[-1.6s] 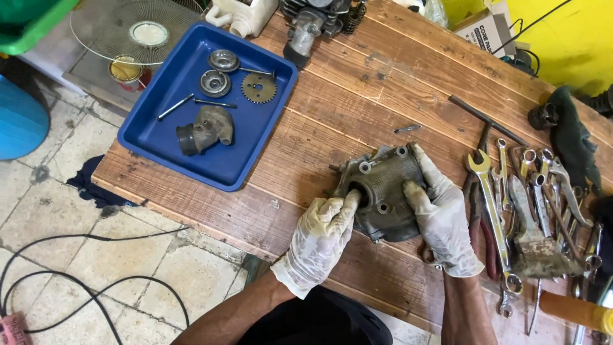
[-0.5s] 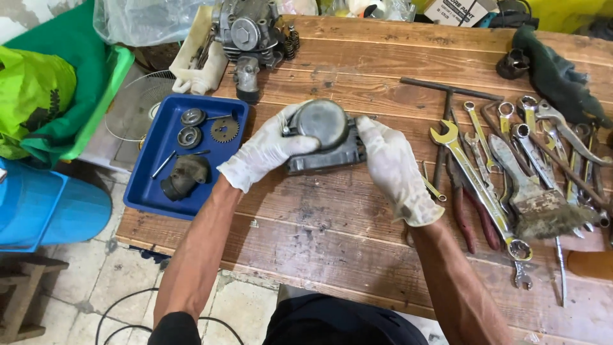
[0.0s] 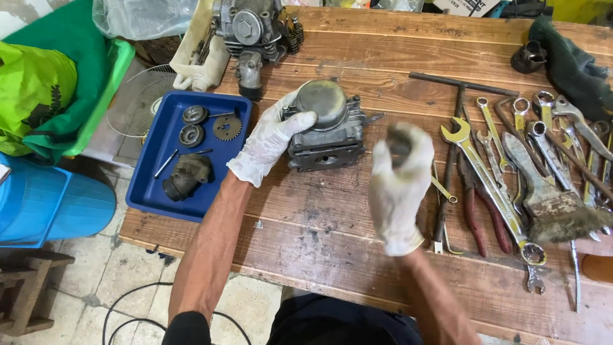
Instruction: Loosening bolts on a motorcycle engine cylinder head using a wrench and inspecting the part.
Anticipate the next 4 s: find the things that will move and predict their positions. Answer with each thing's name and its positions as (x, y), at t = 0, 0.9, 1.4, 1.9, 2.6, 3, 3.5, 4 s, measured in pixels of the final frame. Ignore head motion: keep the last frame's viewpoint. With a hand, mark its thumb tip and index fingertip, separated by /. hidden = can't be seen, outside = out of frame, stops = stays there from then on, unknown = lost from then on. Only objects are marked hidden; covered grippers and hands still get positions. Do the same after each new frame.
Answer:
grey metal cylinder head: (326, 129) (321, 128) (319, 127) (313, 124) (302, 123) (291, 121) (307, 117) (313, 122)
long dark bolt: hidden hidden hidden (338, 156) (358, 167) (295, 155) (221, 141) (221, 141)
left hand: (317, 114)/(312, 83) (312, 111)/(310, 84) (309, 109)/(308, 83) (301, 109)/(297, 78) (282, 111)/(290, 78) (270, 112)/(278, 79) (291, 108)/(288, 77) (309, 121)/(300, 78)
right hand: (383, 145)/(396, 125) (320, 163)/(324, 156) (326, 170)/(327, 163) (322, 171)/(334, 159) (352, 176)/(353, 166) (267, 182)/(272, 161) (263, 151)/(258, 138) (349, 128)/(359, 96)

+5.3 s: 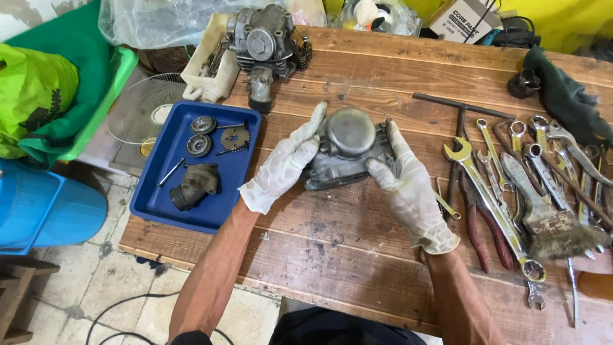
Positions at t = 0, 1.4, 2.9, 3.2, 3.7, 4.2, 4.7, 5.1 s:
grey metal cylinder head: (349, 149) (363, 222) (351, 205) (349, 205) stops
small combination wrench: (443, 203) (443, 203) (446, 268) (436, 265) (411, 256) (410, 257) (409, 258) (403, 255)
left hand: (316, 141)/(324, 108) (348, 278)/(363, 220) (386, 248)/(369, 210) (382, 245)/(369, 212) (380, 245)/(369, 213) (369, 236)/(375, 223) (380, 250)/(364, 214) (381, 249)/(368, 216)
right hand: (369, 161)/(392, 121) (419, 266)/(435, 232) (448, 272)/(448, 262) (455, 269)/(447, 261) (423, 267)/(423, 254) (358, 252)/(347, 239) (426, 261)/(427, 259) (415, 258)/(415, 255)

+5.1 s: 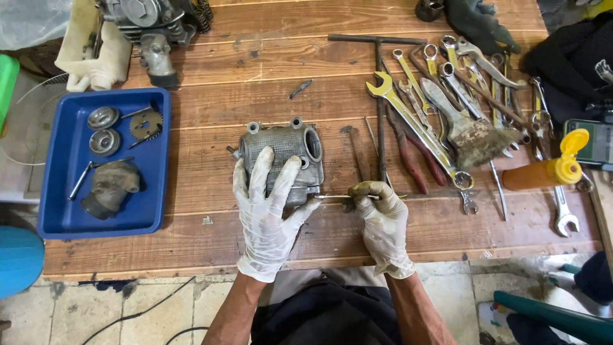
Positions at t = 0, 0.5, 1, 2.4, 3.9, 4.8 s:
grey metal cylinder head: (281, 165) (280, 165) (284, 165) (284, 165) (284, 165) (285, 123)
small combination wrench: (347, 196) (351, 195) (354, 194) (355, 196) (413, 140) (413, 140)
short dark bolt: (315, 196) (316, 197) (316, 197) (316, 197) (317, 196) (327, 140)
left hand: (321, 195)/(297, 163) (318, 207)/(288, 161) (316, 214)/(320, 205) (315, 206)/(319, 209) (304, 233)/(316, 210) (307, 175)/(295, 102)
right hand: (358, 195)/(358, 193) (315, 216)/(294, 194) (367, 196)/(371, 189) (366, 193)/(374, 186) (320, 199)/(322, 194) (326, 138)/(323, 136)

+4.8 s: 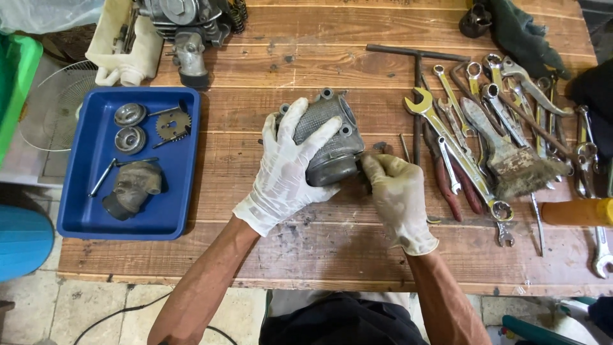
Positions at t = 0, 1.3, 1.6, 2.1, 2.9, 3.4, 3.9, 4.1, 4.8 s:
right hand: (363, 159)/(358, 156) (390, 181)/(391, 163) (398, 183)/(396, 168) (428, 253)/(429, 195) (362, 161)/(363, 163) (366, 153)/(363, 164) (362, 158)/(361, 161) (365, 160)/(363, 163) (363, 162)/(369, 166)

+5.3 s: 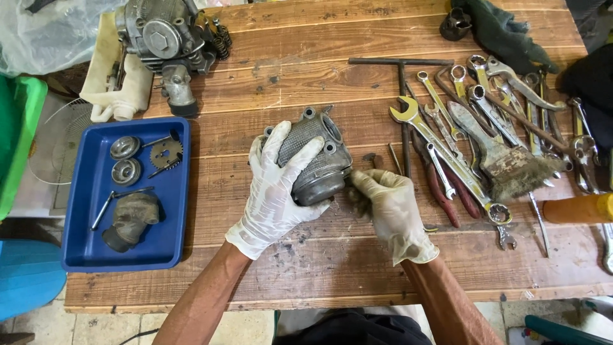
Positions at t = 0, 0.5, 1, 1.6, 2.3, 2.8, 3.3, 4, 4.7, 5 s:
short dark bolt: (349, 176) (349, 176) (350, 177) (349, 177) (350, 177) (350, 176) (333, 226) (241, 208) (170, 193) (170, 193)
left hand: (328, 206)/(318, 143) (329, 206)/(318, 144) (329, 206)/(319, 144) (330, 206)/(319, 143) (329, 205)/(319, 143) (330, 205)/(318, 143) (333, 252)/(330, 213) (198, 205)/(177, 174) (318, 196)/(299, 138) (327, 201)/(297, 143)
right hand: (353, 174)/(352, 179) (356, 174)/(356, 182) (352, 179)/(354, 184) (354, 176)/(352, 179) (352, 176)/(351, 183) (352, 180)/(357, 175) (345, 238)/(348, 227) (359, 213)/(361, 194) (323, 210)/(318, 219) (339, 215)/(336, 212)

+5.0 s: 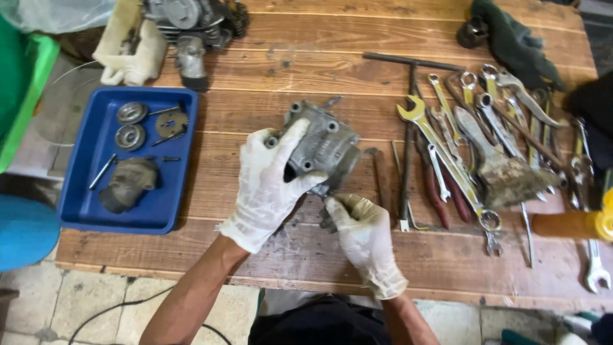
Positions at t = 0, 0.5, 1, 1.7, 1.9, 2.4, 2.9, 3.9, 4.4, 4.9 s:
grey metal cylinder head: (314, 149) (318, 152) (317, 152) (315, 160) stops
small combination wrench: (439, 172) (437, 170) (425, 164) (362, 220) (357, 219) (359, 216) (365, 218) (365, 219) (357, 209) (367, 221)
left hand: (324, 183)/(302, 124) (338, 204)/(325, 142) (326, 200)/(320, 141) (344, 207)/(318, 142) (342, 204)/(320, 142) (344, 203)/(318, 143) (345, 203)/(319, 144) (345, 203)/(318, 145) (332, 205)/(320, 147) (346, 204)/(318, 144)
right hand: (334, 201)/(331, 199) (450, 191)/(456, 176) (432, 179)/(437, 176) (366, 240)/(367, 212) (353, 238)/(357, 205) (356, 229)/(360, 207) (364, 229)/(363, 205) (363, 228)/(360, 210) (352, 234)/(360, 229) (362, 226)/(364, 214)

